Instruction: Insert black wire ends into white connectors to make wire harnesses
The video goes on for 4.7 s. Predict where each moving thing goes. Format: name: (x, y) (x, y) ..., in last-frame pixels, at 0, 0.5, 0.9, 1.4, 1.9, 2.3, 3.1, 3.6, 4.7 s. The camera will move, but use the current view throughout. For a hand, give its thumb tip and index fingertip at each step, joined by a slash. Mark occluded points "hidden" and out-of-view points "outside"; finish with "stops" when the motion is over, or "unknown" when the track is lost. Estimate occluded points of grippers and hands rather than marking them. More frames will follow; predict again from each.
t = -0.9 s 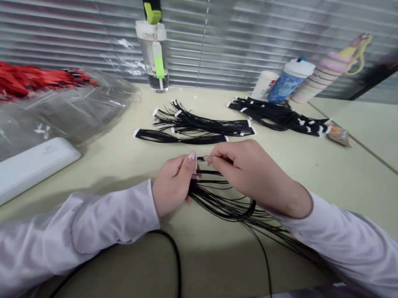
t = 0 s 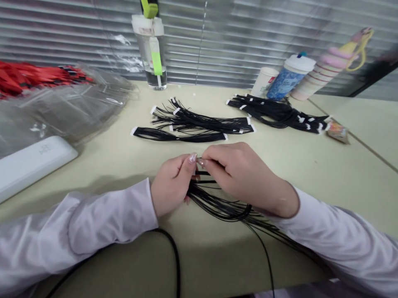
black wire bundle with white connectors: (221, 195) (219, 181) (220, 182) (223, 189) (223, 189) (222, 190) (222, 189) (221, 197) (221, 197)
left hand: (197, 155)/(196, 175) (188, 142)/(190, 159) (189, 145)/(191, 161) (188, 148)/(191, 168) (189, 149)/(192, 168) (190, 149)/(192, 167) (192, 148)/(192, 169) (195, 152)/(191, 173) (197, 154)/(193, 175)
right hand: (205, 160)/(209, 170) (232, 173)/(259, 160) (222, 178)/(246, 190) (205, 179)/(209, 194) (203, 180)/(201, 193) (213, 180)/(223, 192) (223, 155)/(222, 155) (214, 161)/(209, 158) (217, 161)/(211, 160)

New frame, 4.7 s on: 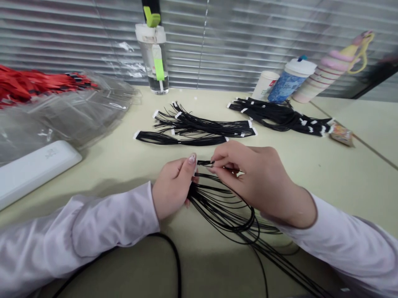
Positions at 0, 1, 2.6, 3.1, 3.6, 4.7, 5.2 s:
black wire bundle with white connectors: (224, 202) (223, 187) (226, 199) (226, 203) (226, 208) (225, 212) (225, 202)
left hand: (199, 158)/(195, 179) (190, 146)/(193, 164) (200, 157)/(199, 176) (203, 158)/(199, 179) (204, 162)/(199, 183) (207, 166)/(200, 188) (204, 158)/(198, 178)
right hand: (220, 165)/(213, 164) (233, 180)/(268, 175) (250, 165)/(259, 113) (229, 173)/(226, 168) (220, 174)/(223, 185) (215, 177)/(216, 188) (235, 160)/(237, 139)

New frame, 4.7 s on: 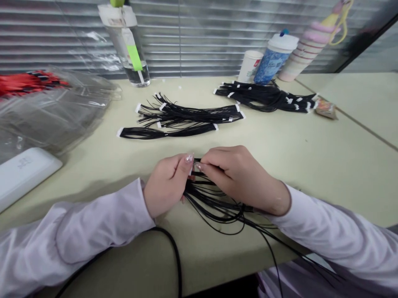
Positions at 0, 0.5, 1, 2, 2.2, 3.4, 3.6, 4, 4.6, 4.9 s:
black wire bundle with white connectors: (216, 197) (217, 187) (216, 179) (219, 183) (219, 183) (218, 182) (218, 187) (218, 189) (218, 196) (216, 174)
left hand: (194, 154)/(191, 177) (191, 147)/(188, 169) (183, 141)/(185, 157) (188, 146)/(189, 162) (187, 146)/(188, 161) (185, 143)/(187, 162) (188, 145)/(188, 166) (187, 144)/(188, 166) (194, 152)/(189, 176) (183, 140)/(185, 158)
right hand: (204, 165)/(207, 176) (224, 146)/(224, 124) (222, 185)/(257, 186) (202, 180)/(208, 188) (199, 179)/(205, 187) (238, 140)/(228, 134) (215, 153)/(217, 158) (212, 159)/(214, 164) (208, 162)/(207, 168) (218, 163)/(237, 148)

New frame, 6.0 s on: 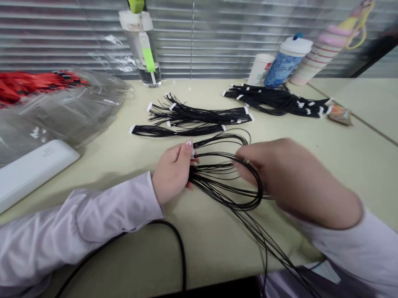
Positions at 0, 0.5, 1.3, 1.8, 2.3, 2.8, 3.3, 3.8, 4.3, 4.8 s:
black wire bundle with white connectors: (225, 177) (226, 177) (225, 187) (226, 189) (224, 172) (225, 176) (225, 178) (226, 174) (224, 184) (223, 186)
left hand: (195, 141)/(195, 159) (198, 142)/(197, 161) (202, 150)/(198, 170) (201, 150)/(198, 169) (190, 137)/(193, 153) (195, 140)/(195, 156) (196, 142)/(196, 159) (197, 139)/(196, 158) (197, 143)/(196, 163) (198, 144)/(196, 163)
right hand: (239, 165)/(244, 174) (283, 118)/(278, 88) (213, 159)/(218, 155) (213, 157)/(217, 150) (230, 177)/(257, 187) (218, 174)/(233, 186) (217, 177)/(226, 186) (299, 112)/(293, 88) (225, 155)/(223, 159) (229, 159)/(230, 166)

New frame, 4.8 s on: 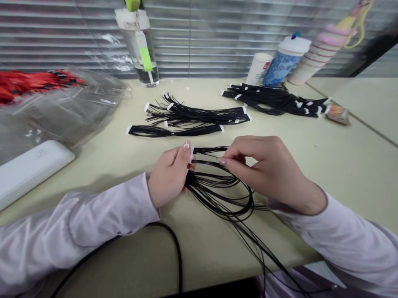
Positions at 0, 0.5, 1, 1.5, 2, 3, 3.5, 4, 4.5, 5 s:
black wire bundle with white connectors: (220, 187) (219, 189) (221, 195) (218, 194) (217, 195) (222, 169) (224, 171) (222, 172) (222, 195) (222, 198)
left hand: (194, 145)/(193, 164) (194, 146)/(192, 167) (201, 152)/(196, 176) (203, 150)/(195, 176) (204, 150)/(196, 174) (186, 135)/(189, 155) (190, 138)/(191, 156) (191, 140)/(192, 158) (196, 152)/(192, 175) (198, 156)/(197, 175)
right hand: (226, 160)/(227, 167) (222, 162)/(220, 170) (217, 163)/(213, 172) (216, 170)/(221, 182) (213, 163)/(212, 171) unknown

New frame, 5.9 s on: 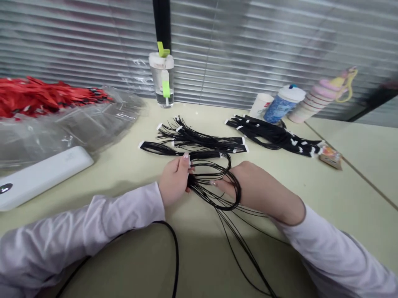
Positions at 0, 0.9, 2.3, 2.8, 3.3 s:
black wire bundle with white connectors: (214, 182) (217, 185) (215, 194) (214, 200) (216, 185)
left hand: (191, 153)/(192, 169) (193, 154)/(193, 168) (197, 160)/(194, 178) (200, 165)/(195, 183) (193, 153)/(193, 167)
right hand: (217, 182)/(239, 195) (229, 179)/(235, 187) (218, 173)/(220, 181) (207, 177)/(213, 185) (221, 190)/(247, 197)

